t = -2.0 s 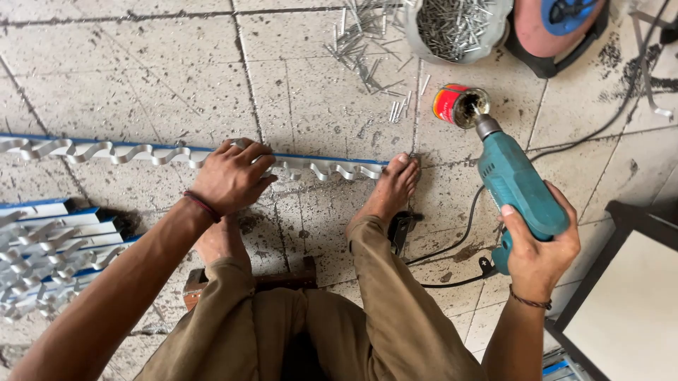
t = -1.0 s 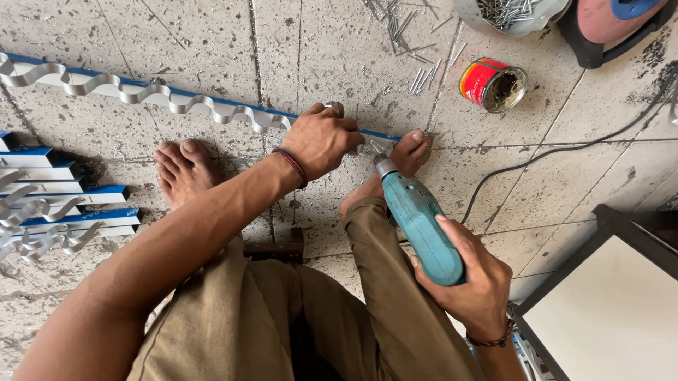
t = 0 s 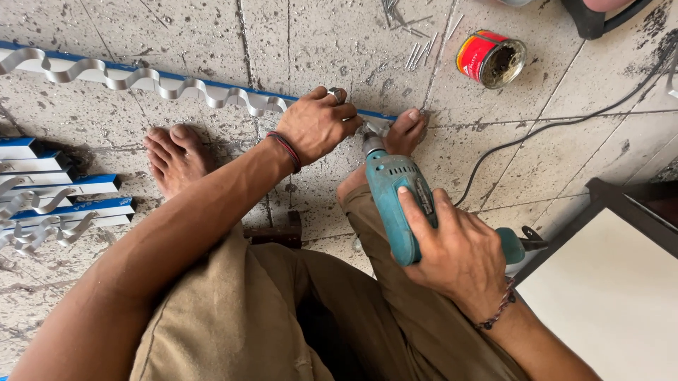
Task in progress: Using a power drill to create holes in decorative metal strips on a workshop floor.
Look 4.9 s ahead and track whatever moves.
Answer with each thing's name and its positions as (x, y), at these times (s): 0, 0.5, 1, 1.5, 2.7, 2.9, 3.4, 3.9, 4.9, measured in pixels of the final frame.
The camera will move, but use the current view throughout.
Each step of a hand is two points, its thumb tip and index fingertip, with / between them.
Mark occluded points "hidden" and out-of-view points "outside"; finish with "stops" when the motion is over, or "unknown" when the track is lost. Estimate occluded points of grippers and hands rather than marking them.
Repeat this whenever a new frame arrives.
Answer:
teal corded power drill: (398, 201) (398, 197) (402, 193) (418, 218) (357, 192) (359, 189) (372, 181) (438, 202) (413, 189)
long blue-edged wavy metal strip: (201, 89) (190, 85) (177, 90) (184, 82) (185, 83) (188, 83) (209, 88) (173, 88) (185, 82)
left hand: (348, 129)/(351, 121) (344, 124)/(351, 118) (346, 131)/(345, 126) (311, 121)/(317, 113) (316, 114)/(321, 112) (317, 115)/(321, 113) (325, 111)/(328, 104) (315, 111)/(318, 104) (317, 113)/(325, 101)
right hand: (407, 239)/(406, 187) (399, 232)/(411, 182) (402, 233)/(418, 174) (430, 261)/(445, 205) (370, 225)/(360, 174) (372, 228)/(361, 175) (367, 220)/(377, 161) (437, 244)/(468, 187) (414, 226)/(439, 179)

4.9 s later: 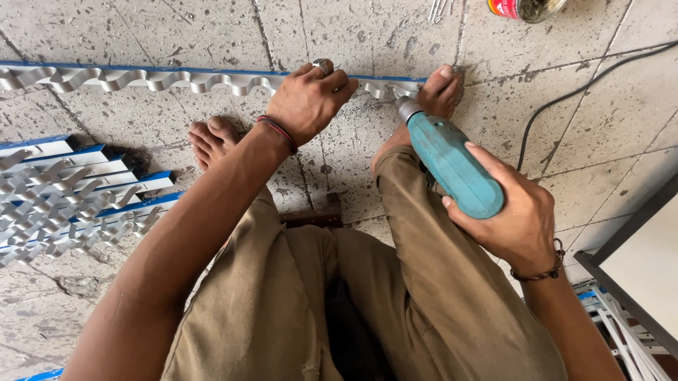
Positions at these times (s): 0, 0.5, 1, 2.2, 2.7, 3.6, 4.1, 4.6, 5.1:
teal corded power drill: (448, 159) (429, 152) (432, 146) (520, 182) (485, 187) (501, 200) (467, 175) (411, 154) (395, 147)
long blue-edged wavy metal strip: (217, 80) (220, 77) (229, 78) (220, 76) (207, 102) (183, 80) (187, 72) (189, 71) (195, 68)
left hand: (343, 94)/(351, 81) (345, 93)/(346, 85) (351, 91)/(349, 88) (344, 86)/(340, 90) (311, 110)/(333, 93) (354, 92)/(352, 89) (349, 89)/(345, 82) (345, 96)/(338, 85) (342, 96)/(335, 88)
right hand: (452, 198)/(476, 144) (433, 186)/(448, 130) (437, 181)/(451, 127) (491, 221)/(556, 188) (460, 248)/(517, 188) (467, 230)/(535, 194) (441, 226)/(500, 170) (421, 199)/(429, 130) (405, 192)/(409, 121)

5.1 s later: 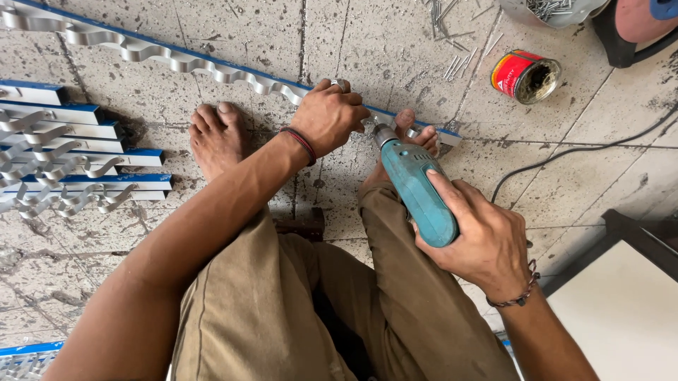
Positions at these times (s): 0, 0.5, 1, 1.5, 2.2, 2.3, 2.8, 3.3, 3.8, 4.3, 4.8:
teal corded power drill: (415, 187) (414, 158) (393, 177) (395, 179) (473, 212) (522, 198) (547, 167) (465, 217) (409, 204) (390, 189) (379, 181)
long blue-edged wavy metal strip: (233, 72) (234, 80) (267, 78) (229, 73) (217, 76) (244, 78) (265, 85) (228, 97) (186, 87) (211, 76) (211, 73)
left hand: (361, 127)/(357, 119) (357, 128)/(357, 117) (357, 114)/(355, 113) (358, 118)/(356, 116) (344, 123)/(345, 112) (349, 119)/(353, 102) (323, 106)/(328, 104) (290, 132)/(319, 111) (307, 124)/(318, 112) (325, 117)/(336, 103) (326, 113)/(333, 103)
right hand: (416, 226)/(432, 169) (422, 193)/(432, 136) (406, 214)/(405, 159) (403, 218)/(410, 160) (457, 254)/(502, 209) (496, 230)/(557, 206) (549, 182)/(565, 176) (458, 264)/(489, 220) (413, 251)/(433, 189) (402, 229)/(405, 173) (392, 231)/(387, 167)

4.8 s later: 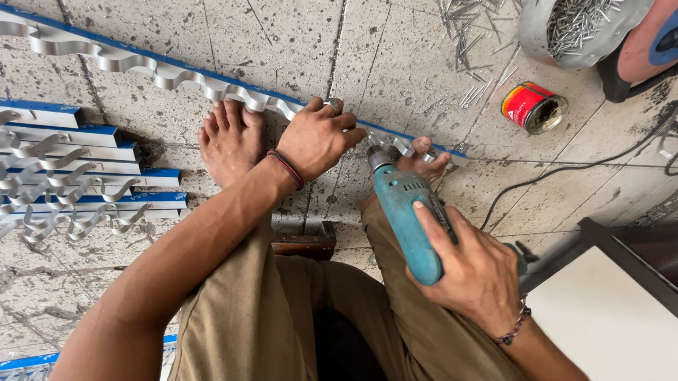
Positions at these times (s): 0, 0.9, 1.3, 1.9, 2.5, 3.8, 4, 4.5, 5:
teal corded power drill: (408, 215) (394, 207) (423, 253) (383, 214) (357, 211) (386, 224) (430, 288) (329, 214) (336, 197)
long blue-edged wavy metal strip: (238, 92) (263, 102) (270, 101) (261, 107) (258, 107) (231, 98) (217, 94) (197, 87) (212, 93)
left hand: (351, 140)/(358, 130) (347, 138)/(353, 129) (332, 127)/(330, 121) (316, 136)/(315, 132) (318, 132)/(313, 129) (308, 137)/(316, 127) (286, 130)/(298, 111) (286, 114)/(289, 107) (286, 121)/(295, 107)
right hand: (415, 261)/(420, 204) (412, 233)/(391, 193) (441, 304)/(440, 240) (398, 253)/(388, 202) (375, 232)/(351, 193) (402, 269)/(400, 198) (445, 375)/(446, 268) (332, 264)/(340, 204) (329, 252)/(347, 183)

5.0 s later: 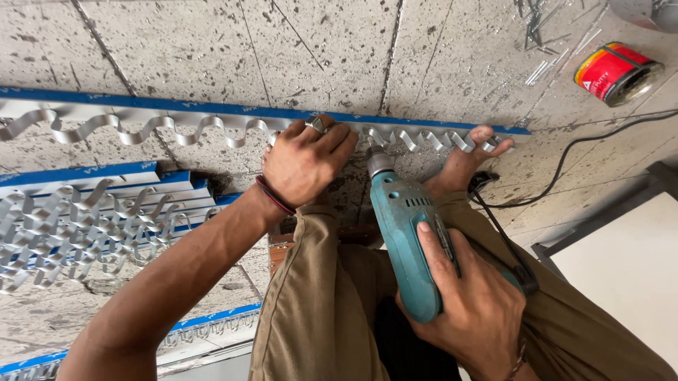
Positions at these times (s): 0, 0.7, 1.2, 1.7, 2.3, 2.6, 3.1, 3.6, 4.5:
teal corded power drill: (411, 235) (418, 234) (403, 223) (412, 280) (395, 252) (394, 249) (383, 247) (384, 236) (378, 268)
long blue-edged wavy metal strip: (265, 124) (368, 133) (352, 124) (270, 132) (270, 133) (277, 134) (285, 131) (271, 133) (251, 132)
left hand: (343, 143)/(352, 127) (319, 140)/(349, 124) (325, 133)/(349, 125) (322, 158)/(333, 143) (329, 154)/(335, 139) (330, 153)/(336, 138) (326, 144)/(335, 134) (329, 154)/(337, 135) (294, 150)/(303, 140)
right hand: (406, 288)/(425, 227) (419, 259)/(425, 218) (390, 282)/(417, 211) (425, 318)/(424, 271) (389, 303)/(415, 246) (384, 295)/(413, 239) (383, 291)/(389, 233) (379, 281)/(398, 222) (372, 319)/(400, 256)

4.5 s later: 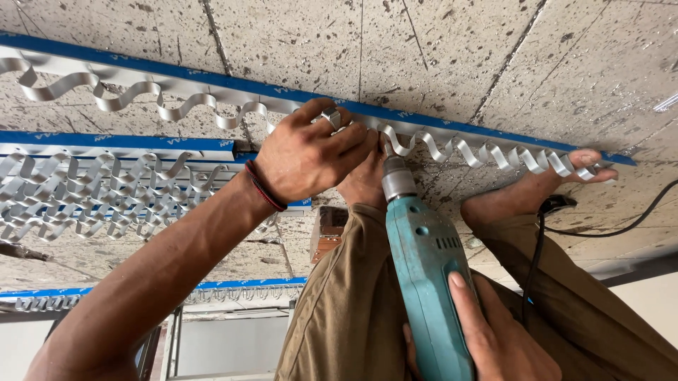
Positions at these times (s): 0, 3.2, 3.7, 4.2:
teal corded power drill: (430, 280) outside outside outside
long blue-edged wavy metal strip: (316, 114) (422, 152) (416, 139) (432, 128)
left hand: (358, 139)/(370, 129) (495, 166)/(559, 162) (499, 163)/(518, 162) (503, 151)/(528, 137)
right hand: (414, 332)/(461, 275) outside (589, 192)/(596, 170) (562, 147)/(578, 130)

